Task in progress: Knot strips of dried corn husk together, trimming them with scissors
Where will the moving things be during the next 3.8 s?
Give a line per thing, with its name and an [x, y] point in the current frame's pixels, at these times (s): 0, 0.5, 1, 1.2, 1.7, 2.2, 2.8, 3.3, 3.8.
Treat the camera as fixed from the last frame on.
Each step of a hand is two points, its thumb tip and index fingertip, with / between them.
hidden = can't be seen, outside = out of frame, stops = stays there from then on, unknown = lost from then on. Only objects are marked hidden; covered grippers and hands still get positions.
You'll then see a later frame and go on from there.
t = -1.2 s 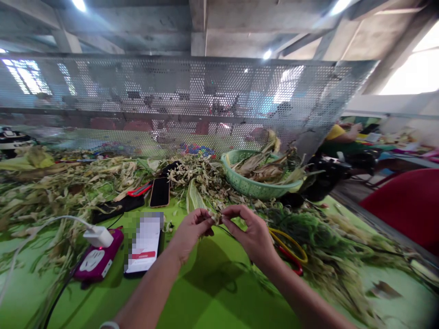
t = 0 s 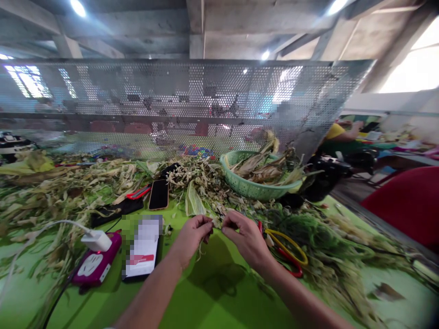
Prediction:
small knotted corn husk strip: [216, 223] [216, 221] [217, 221] [219, 223] [223, 229] [216, 222] stops
left hand: [217, 223]/[215, 226] [215, 223]/[213, 221] [217, 225]/[215, 224] [218, 225]/[217, 225] [223, 235]/[222, 235] [219, 224]/[216, 225] [217, 222]/[211, 226] stops
right hand: [226, 228]/[227, 233] [226, 219]/[219, 215] [225, 218]/[226, 223] [226, 217]/[226, 222] [225, 219]/[227, 222] [221, 224]/[223, 228] [224, 225]/[226, 230] [220, 225]/[222, 230] [224, 226]/[227, 231]

